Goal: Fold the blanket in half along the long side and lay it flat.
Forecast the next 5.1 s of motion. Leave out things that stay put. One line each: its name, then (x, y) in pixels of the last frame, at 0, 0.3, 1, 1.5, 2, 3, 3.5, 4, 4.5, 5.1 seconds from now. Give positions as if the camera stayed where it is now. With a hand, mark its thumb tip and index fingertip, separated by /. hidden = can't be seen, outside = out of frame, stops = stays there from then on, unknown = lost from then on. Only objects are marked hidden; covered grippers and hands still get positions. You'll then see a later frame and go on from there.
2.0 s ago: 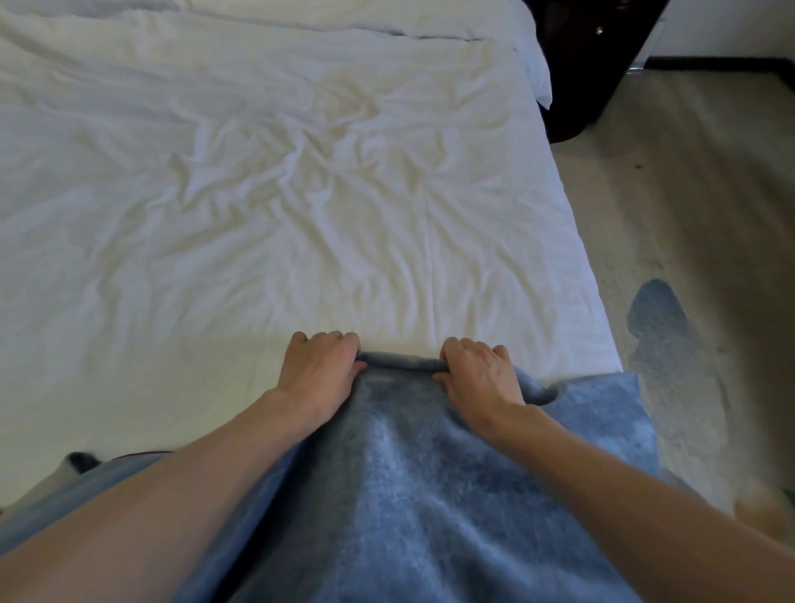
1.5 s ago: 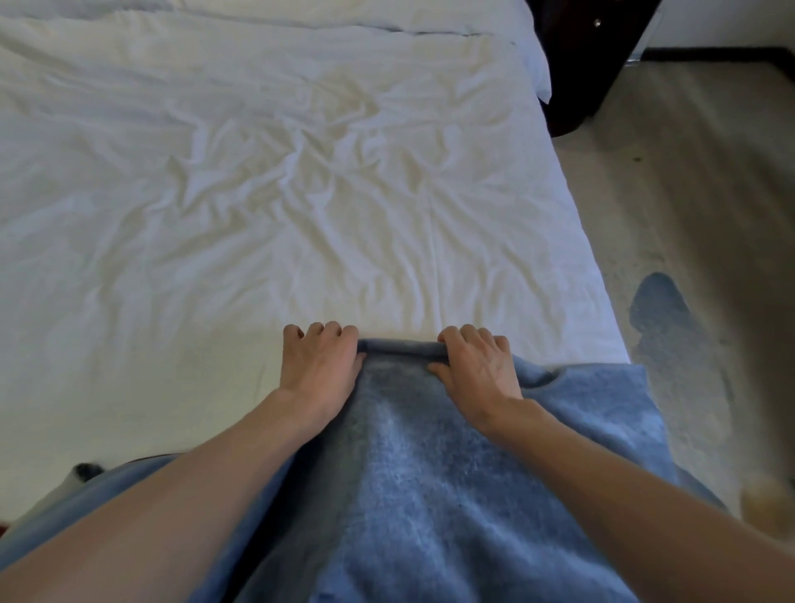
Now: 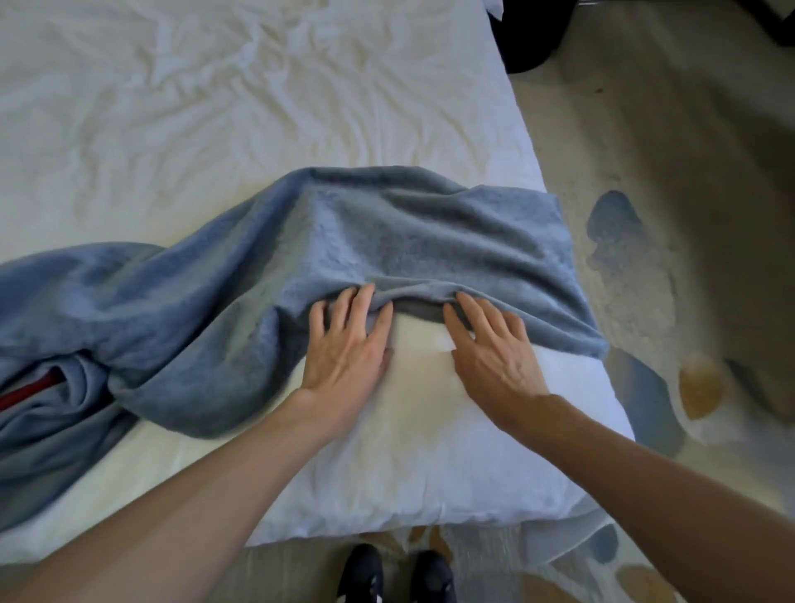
blue-gray blanket with red trim: (255, 317) (249, 306) (263, 306) (273, 345) (290, 347) (319, 311) (322, 321) (342, 279) (351, 285) (344, 262)
left hand: (382, 347)/(379, 302) (388, 301)/(391, 276) (380, 353)/(384, 351) (451, 420)/(446, 417) (448, 394)/(441, 388) (349, 183)/(349, 181) (361, 239)/(355, 213) (367, 179)/(353, 172) (368, 205)/(362, 189) (345, 147)/(345, 140)
right hand: (471, 355)/(462, 311) (469, 328)/(461, 306) (479, 335)/(478, 349) (513, 399)/(528, 424) (512, 386)/(519, 403) (427, 177)/(420, 177) (406, 239)/(427, 233) (462, 157)/(466, 154) (446, 188)/(445, 174) (440, 149)/(442, 144)

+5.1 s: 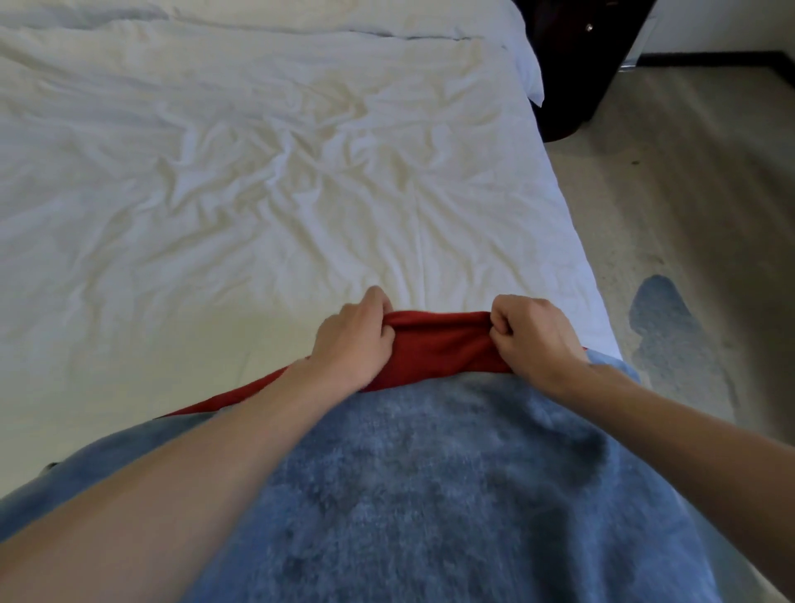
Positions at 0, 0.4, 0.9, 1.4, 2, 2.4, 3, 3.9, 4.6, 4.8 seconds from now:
blue-gray blanket with red trim: (385, 491) (374, 489) (338, 494) (293, 477) (231, 484) (139, 502) (129, 472) (100, 524) outside outside
left hand: (388, 320)/(387, 310) (328, 328)/(329, 329) (265, 361)/(274, 366) (225, 305)/(238, 292) (172, 374)/(177, 375) (134, 341)/(142, 336) (97, 356)/(95, 351) (39, 357)/(58, 326) outside outside
right hand: (503, 327)/(510, 335) (470, 331)/(467, 319) (338, 327)/(310, 317) (306, 289)/(305, 294) (201, 344)/(196, 333) (158, 329)/(173, 334) (147, 308)/(141, 294) (134, 374)/(148, 344) outside outside

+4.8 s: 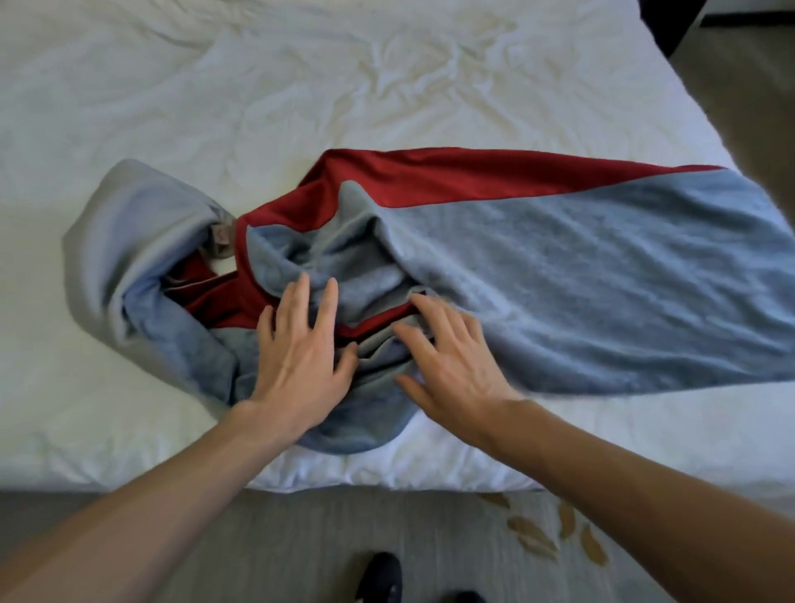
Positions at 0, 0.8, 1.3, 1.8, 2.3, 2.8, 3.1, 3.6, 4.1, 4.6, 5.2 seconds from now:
blue-gray blanket with red trim: (416, 280) (312, 286) (252, 250) (89, 328) (55, 350) (128, 337) (113, 332) (65, 313) outside outside outside
left hand: (350, 347)/(325, 284) (126, 265)/(101, 234) (81, 263)/(93, 267) outside outside outside outside outside outside outside outside
right hand: (406, 384)/(405, 333) (126, 259)/(155, 242) (43, 235)/(64, 191) outside outside (74, 272)/(78, 252) (59, 250)/(65, 253) outside outside outside outside

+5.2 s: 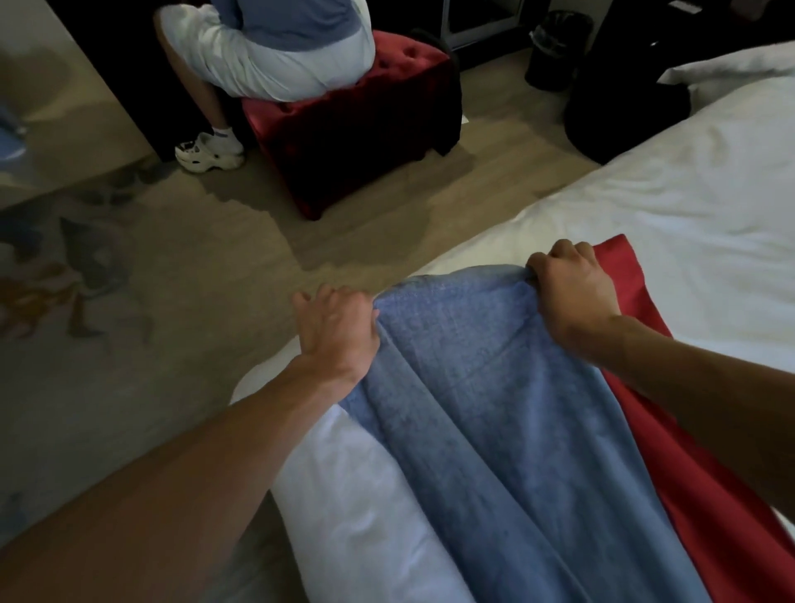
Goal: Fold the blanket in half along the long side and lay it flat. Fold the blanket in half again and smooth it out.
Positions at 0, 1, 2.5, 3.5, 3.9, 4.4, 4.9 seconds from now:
blue-gray blanket with red trim: (528, 448) (519, 440) outside outside outside (622, 564) (530, 418)
left hand: (370, 301)/(367, 321) (439, 347)/(437, 301) outside outside (762, 451)/(735, 412) (581, 331)/(576, 304) (523, 264)/(522, 246)
right hand: (551, 280)/(539, 268) (477, 296)/(501, 255) outside outside outside (703, 459)/(726, 415) (624, 346)/(642, 329)

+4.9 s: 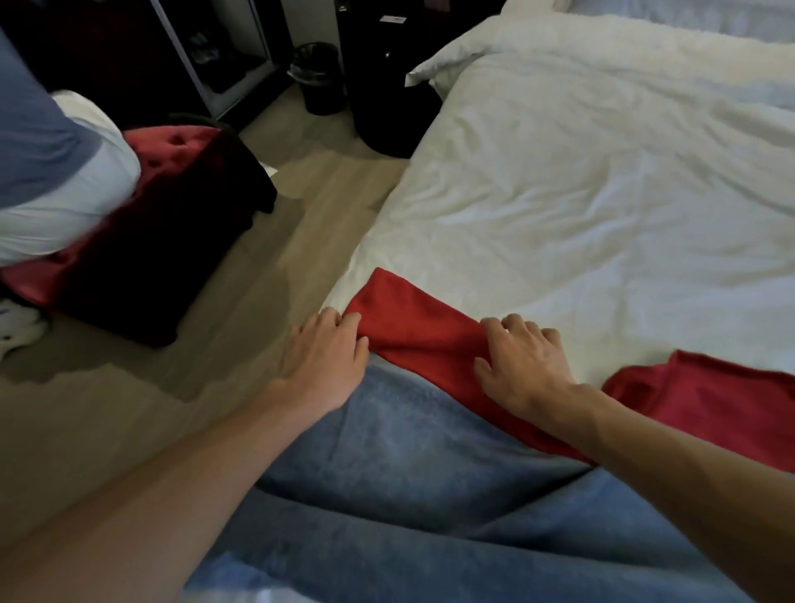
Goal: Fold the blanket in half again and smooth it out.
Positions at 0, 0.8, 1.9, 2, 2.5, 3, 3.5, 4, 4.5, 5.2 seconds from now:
blue-gray blanket with red trim: (447, 460) (429, 432) (415, 429) (424, 439) (521, 470) (521, 470) (494, 462) (471, 478) (582, 396) (582, 396)
left hand: (366, 332)/(358, 311) (341, 297)/(332, 304) (339, 318)/(339, 292) (341, 320)/(339, 293) (310, 438)/(306, 386) (239, 571)/(244, 491) (196, 595)/(197, 587) outside outside/(280, 580) outside
right hand: (479, 356)/(487, 329) (445, 292)/(444, 294) (374, 313)/(388, 277) (375, 323)/(388, 286) (369, 493)/(386, 427) outside/(321, 566) (279, 598)/(283, 564) outside outside outside

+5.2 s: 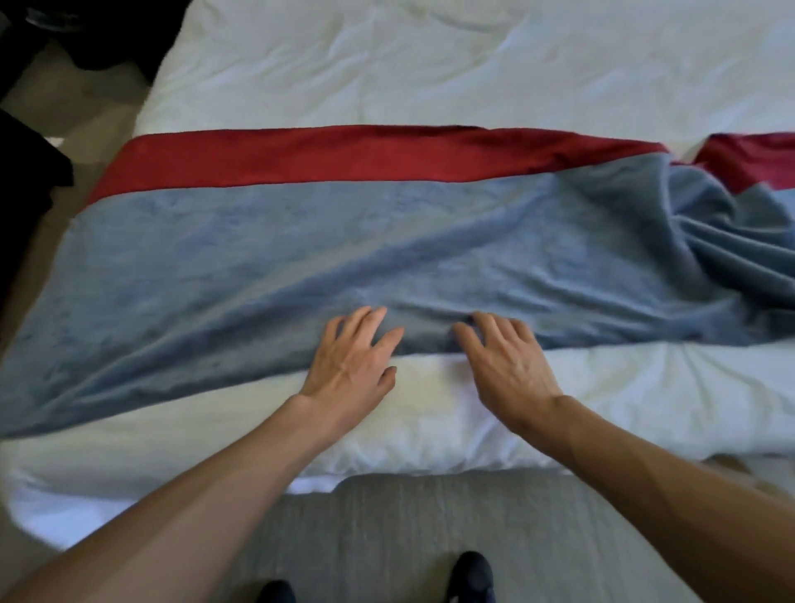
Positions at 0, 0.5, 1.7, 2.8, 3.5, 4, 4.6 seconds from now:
blue-gray blanket with red trim: (429, 255) (474, 258) (511, 265) (516, 274) (525, 279) (648, 256) (712, 233)
left hand: (385, 370)/(391, 331) (428, 353)/(444, 325) (462, 377)/(466, 372) (478, 407)/(467, 402) (513, 407)/(499, 341) (621, 323)/(609, 270) (694, 204)/(682, 166)
right hand: (490, 375)/(468, 335) (540, 367)/(521, 356) (550, 385)/(541, 371) (545, 414)/(547, 406) (516, 406)/(515, 357) (682, 313)/(674, 308) (765, 215)/(753, 206)

